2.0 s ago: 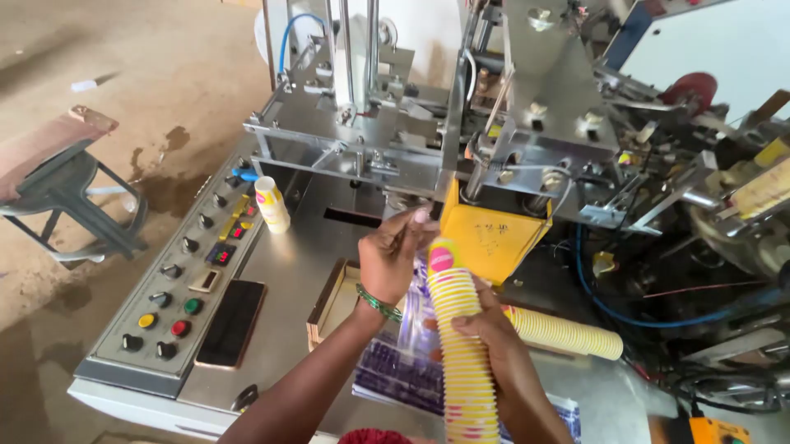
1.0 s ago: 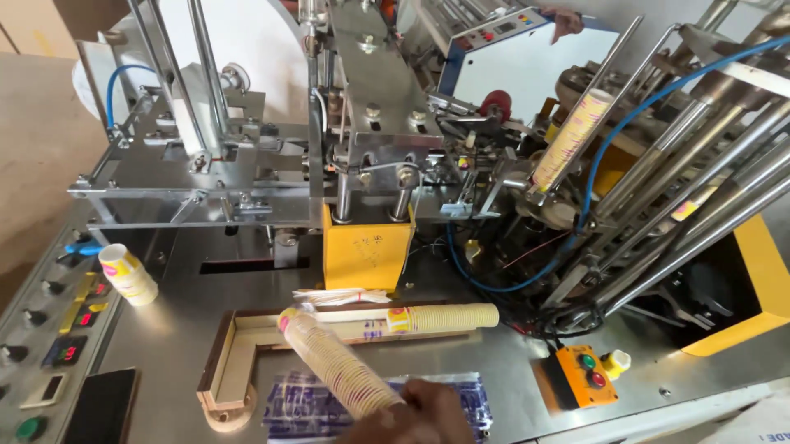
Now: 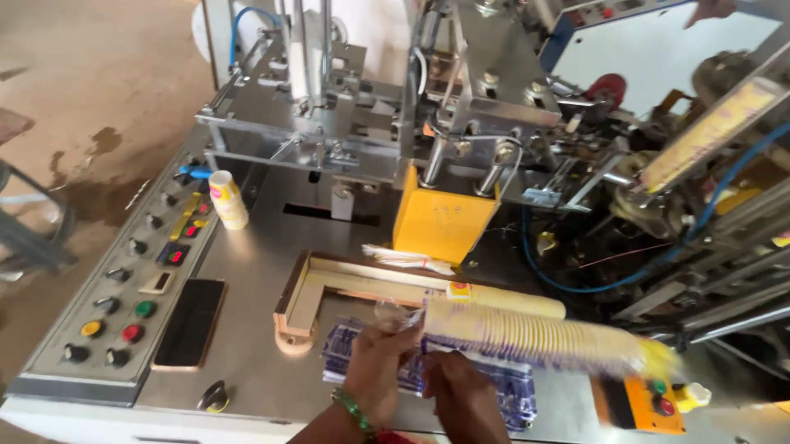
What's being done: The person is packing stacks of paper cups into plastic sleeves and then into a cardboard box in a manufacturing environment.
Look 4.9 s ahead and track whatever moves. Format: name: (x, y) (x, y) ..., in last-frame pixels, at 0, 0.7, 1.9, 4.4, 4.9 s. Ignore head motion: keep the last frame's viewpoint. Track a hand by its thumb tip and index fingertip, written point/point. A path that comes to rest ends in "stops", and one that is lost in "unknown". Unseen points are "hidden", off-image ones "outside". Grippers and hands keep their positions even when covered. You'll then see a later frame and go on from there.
stack of yellow paper cups: (543, 339) (442, 372) (446, 394) hidden hidden
printed plastic sleeve: (525, 343) (437, 360) (451, 386) hidden hidden
stack of yellow paper cups: (706, 138) (706, 138) (706, 138) (706, 138) outside
left hand: (416, 328)/(422, 334) (432, 358)/(440, 322) (459, 368)/(455, 348) unknown
right hand: (434, 371)/(429, 368) (460, 346)/(459, 321) (476, 373)/(474, 360) (606, 221)/(647, 208) (708, 84)/outside

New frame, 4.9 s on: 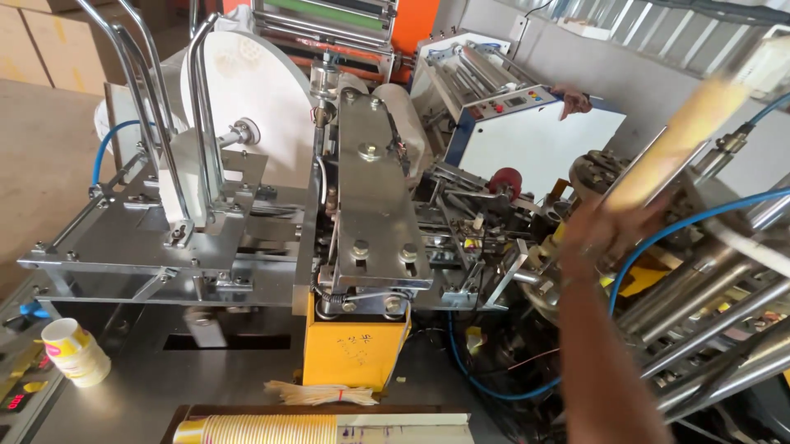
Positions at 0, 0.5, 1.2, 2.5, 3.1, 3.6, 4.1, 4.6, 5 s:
stack of yellow paper cups: (673, 146) (595, 233) outside stops
right hand: (580, 192)/(649, 203) (571, 245)/(633, 204) outside outside outside outside outside outside outside

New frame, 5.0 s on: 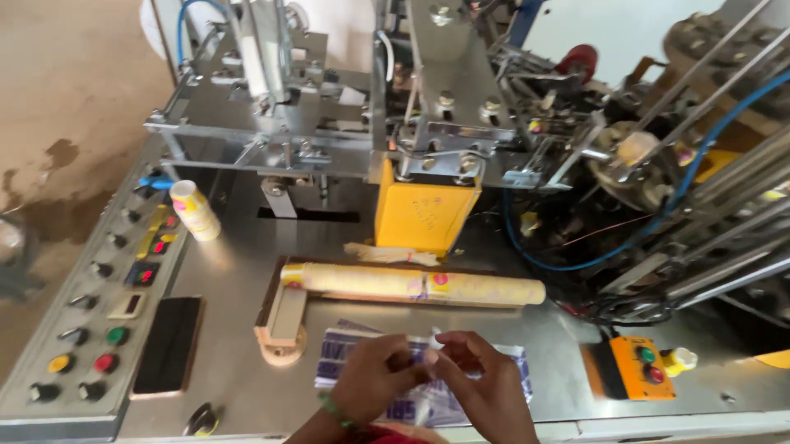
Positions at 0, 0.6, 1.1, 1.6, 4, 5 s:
stack of yellow paper cups: (352, 281) (352, 281) (355, 283) (407, 339) (404, 394) (439, 368)
printed plastic sleeve: (426, 392) (419, 391) (360, 360) (359, 354) (446, 378) (426, 378)
left hand: (432, 370)/(390, 373) (415, 351)/(416, 345) (316, 296)/(307, 300) (365, 303)/(371, 292) (424, 359)/(428, 348) (447, 361)/(458, 328)
right hand: (435, 354)/(443, 339) (428, 350)/(431, 358) (394, 294)/(400, 270) (389, 316)/(396, 280) (488, 389)/(507, 413) unknown

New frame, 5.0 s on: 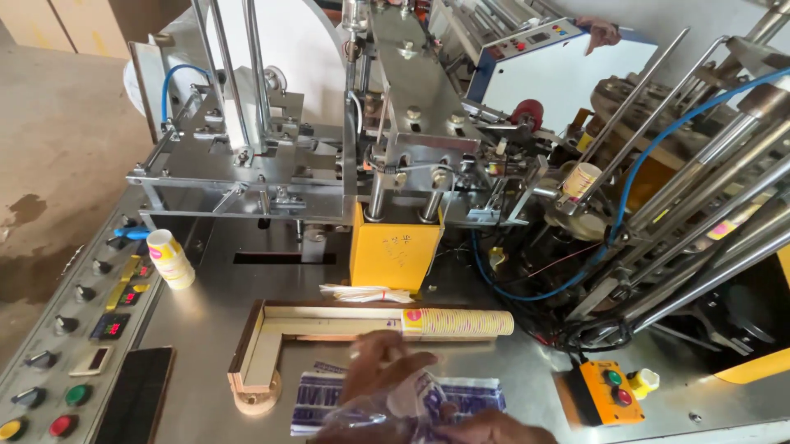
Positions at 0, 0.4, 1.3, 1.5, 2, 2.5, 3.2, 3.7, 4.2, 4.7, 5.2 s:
stack of yellow paper cups: (413, 397) (438, 350) (418, 394) (418, 403) (397, 415) outside (512, 433) outside outside hidden hidden
printed plastic sleeve: (401, 407) (446, 368) (411, 379) (410, 391) (405, 408) (420, 437) (511, 427) outside outside hidden hidden
left hand: (420, 389)/(428, 354) (441, 374)/(443, 349) (420, 384)/(410, 371) (414, 377)/(407, 363) (407, 376)/(406, 372) (421, 415)/(417, 396) (464, 416)/(463, 363) (364, 423)/(367, 413) (348, 437)/(350, 422) (350, 439)/(343, 398) (343, 434)/(345, 417)

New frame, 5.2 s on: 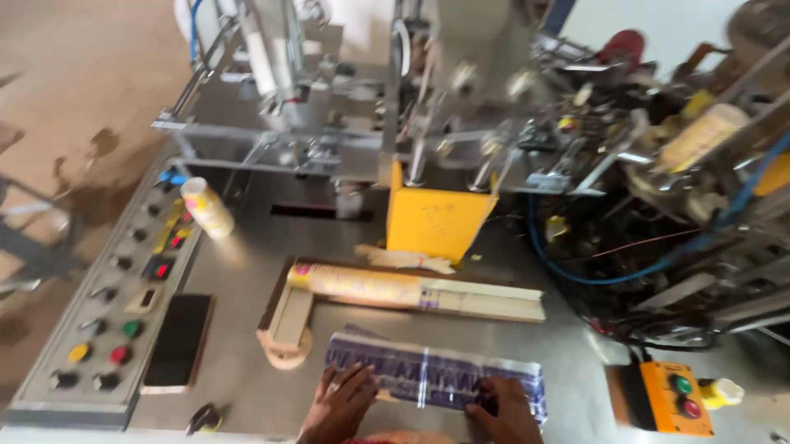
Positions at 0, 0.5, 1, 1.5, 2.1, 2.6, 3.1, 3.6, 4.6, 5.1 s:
printed plastic sleeve: (434, 376) (434, 376) (443, 387) (465, 387) (440, 422) (435, 414) (442, 429) (447, 431) (450, 403) (451, 395)
left hand: (369, 401)/(371, 386) (387, 416)/(383, 381) (343, 340)/(345, 332) (444, 430)/(445, 401) (419, 421)/(416, 417) (422, 415)/(413, 425) (430, 423)/(421, 431) (432, 420)/(424, 430) (447, 410)/(429, 403) (442, 386)/(452, 380)
right hand: (472, 403)/(485, 379) (470, 403)/(481, 402) (553, 389)/(550, 383) (511, 403)/(497, 381) (458, 423)/(451, 401) (454, 408)/(449, 396) (457, 415)/(454, 400) (462, 415)/(459, 404) (464, 403)/(475, 402) (468, 392)/(466, 400)

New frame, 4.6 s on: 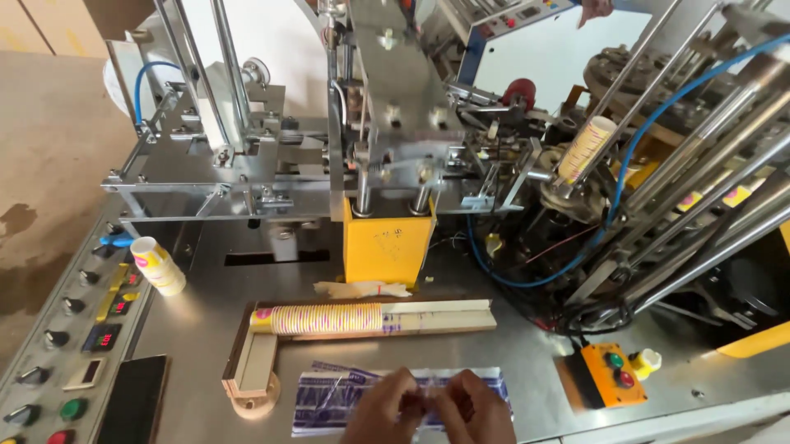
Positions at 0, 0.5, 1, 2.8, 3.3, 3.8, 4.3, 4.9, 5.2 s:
printed plastic sleeve: (427, 405) (429, 395) (390, 364) (393, 339) (355, 362) (296, 397) (335, 370) (314, 352) (314, 352)
short stack of yellow paper cups: (585, 149) (585, 149) (585, 149) (585, 149) (630, 88) (509, 215) (412, 317) (411, 316) (437, 313)
left hand: (425, 404)/(408, 401) (418, 387)/(426, 380) (388, 347)/(388, 340) (336, 377)/(336, 373) unknown
right hand: (439, 395)/(448, 393) (441, 385)/(441, 393) (415, 399)/(419, 380) (521, 211)/(540, 199) (594, 101)/(659, 93) unknown

